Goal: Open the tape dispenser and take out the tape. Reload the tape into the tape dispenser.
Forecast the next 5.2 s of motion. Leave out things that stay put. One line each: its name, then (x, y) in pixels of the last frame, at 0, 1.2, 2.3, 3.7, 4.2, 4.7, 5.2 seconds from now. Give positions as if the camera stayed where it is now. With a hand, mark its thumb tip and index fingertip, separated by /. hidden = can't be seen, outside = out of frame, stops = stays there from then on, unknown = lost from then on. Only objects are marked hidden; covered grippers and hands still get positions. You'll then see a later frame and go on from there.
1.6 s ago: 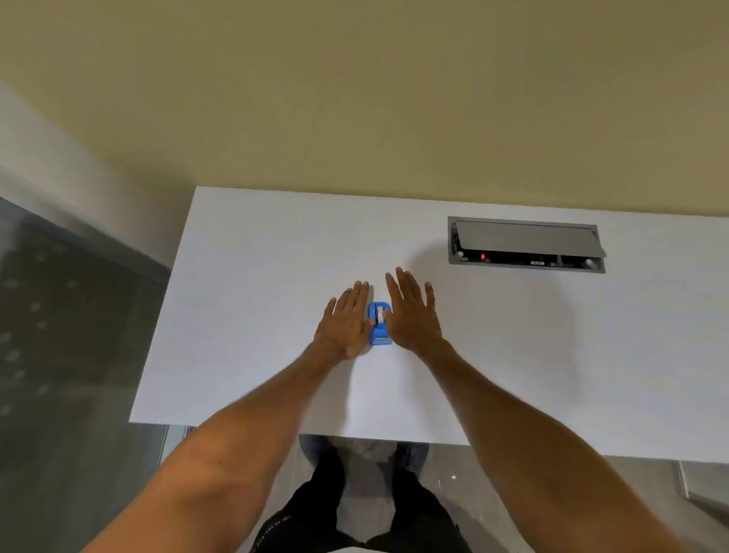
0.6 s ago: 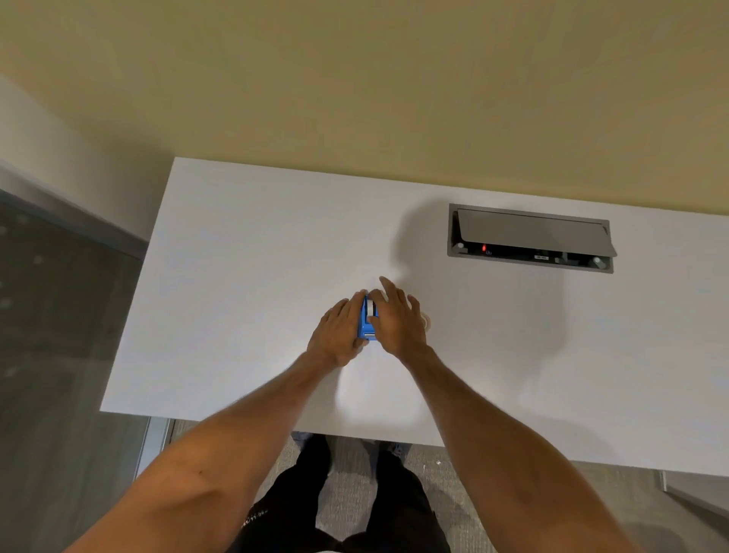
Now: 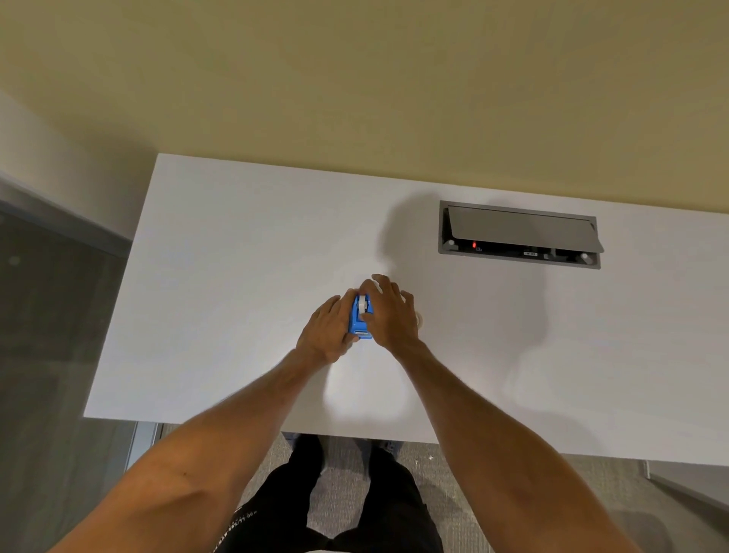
thin white tape roll: (362, 303) (369, 310) (360, 285) (304, 291) stops
black tape spindle: hidden (369, 313) (364, 289) (352, 297) (354, 289) stops
left hand: (361, 328)/(355, 296) (361, 311)/(370, 318) (371, 285)/(364, 286) (306, 304)/(301, 281) (311, 306)/(294, 285) (336, 287)/(348, 273) (345, 292)/(348, 287)
right hand: (360, 310)/(365, 288) (378, 330)/(376, 306) (366, 295)/(368, 282) (359, 301)/(358, 297) (360, 294)/(359, 289) (359, 288)/(361, 285) (367, 295)/(368, 291)

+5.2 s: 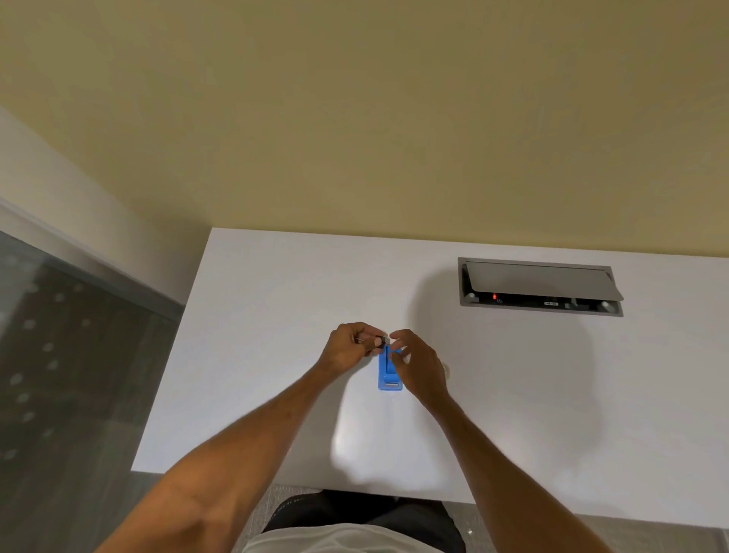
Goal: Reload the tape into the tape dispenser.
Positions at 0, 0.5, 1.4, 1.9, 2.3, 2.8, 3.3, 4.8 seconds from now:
black tape spindle: (380, 341) (386, 354) (395, 346) (390, 333) (386, 337) (387, 349) stops
clear tape roll: (443, 372) (445, 371) (435, 360) (411, 345) (395, 346) (391, 349) stops
left hand: (376, 343)/(379, 339) (385, 349)/(384, 350) (390, 341)/(393, 344) (383, 332)/(386, 330) (381, 335)/(385, 331) (380, 346)/(386, 341) (386, 348)/(388, 342) (378, 354)/(387, 349)
right hand: (396, 346)/(397, 342) (455, 389)/(446, 362) (425, 362)/(437, 352) (408, 356)/(411, 339) (394, 354)/(400, 341) (393, 365)/(396, 343) (395, 365)/(397, 346) (389, 360)/(393, 335)

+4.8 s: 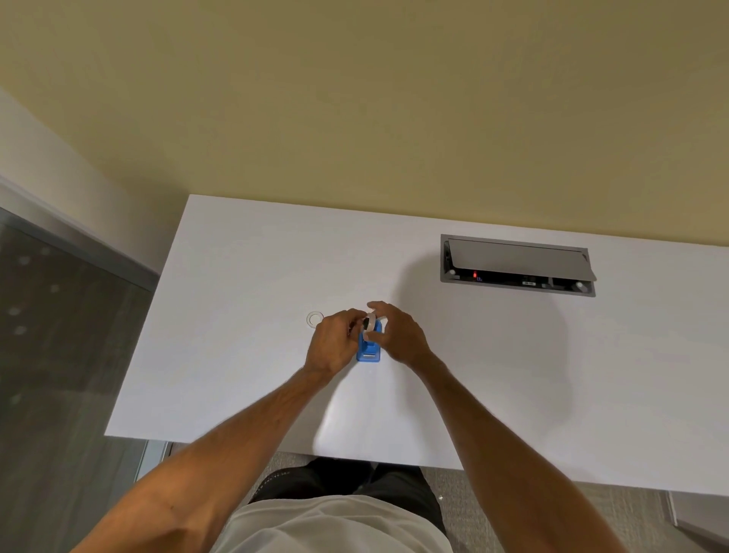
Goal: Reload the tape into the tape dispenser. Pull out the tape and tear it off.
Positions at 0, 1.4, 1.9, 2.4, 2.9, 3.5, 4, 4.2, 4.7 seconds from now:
left hand: (356, 324)/(365, 320) (367, 353)/(366, 326) (364, 354)/(366, 329) (374, 345)/(371, 319) (371, 335)/(368, 319) stops

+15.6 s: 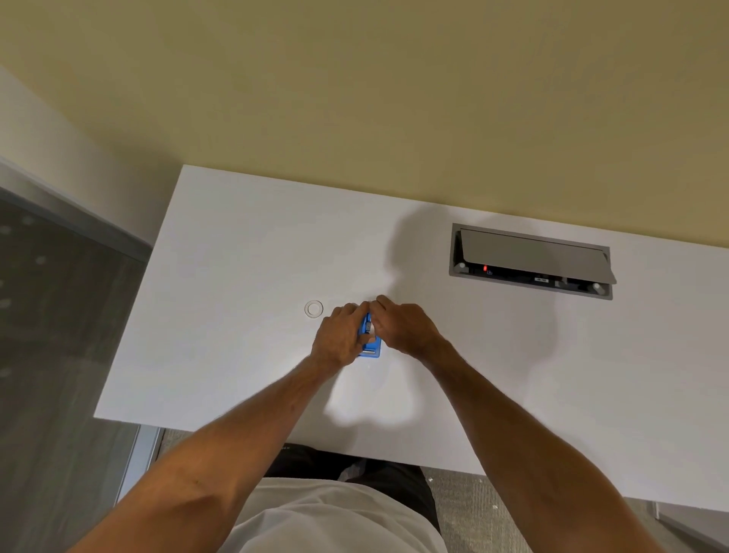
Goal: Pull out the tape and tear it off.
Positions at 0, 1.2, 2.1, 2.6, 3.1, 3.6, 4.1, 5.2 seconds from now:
left hand: (373, 334)/(366, 312) (367, 337)/(375, 319) (362, 346)/(373, 321) (362, 349)/(372, 322) (367, 356)/(368, 313) (370, 353)/(367, 312) (369, 356)/(366, 315) (363, 353)/(363, 312)
right hand: (372, 317)/(375, 307) (373, 323)/(371, 341) (377, 338)/(375, 341) (371, 340)/(371, 344) (368, 339)/(374, 343) (373, 336)/(382, 346) (372, 357)/(374, 366) (373, 365)/(369, 371)

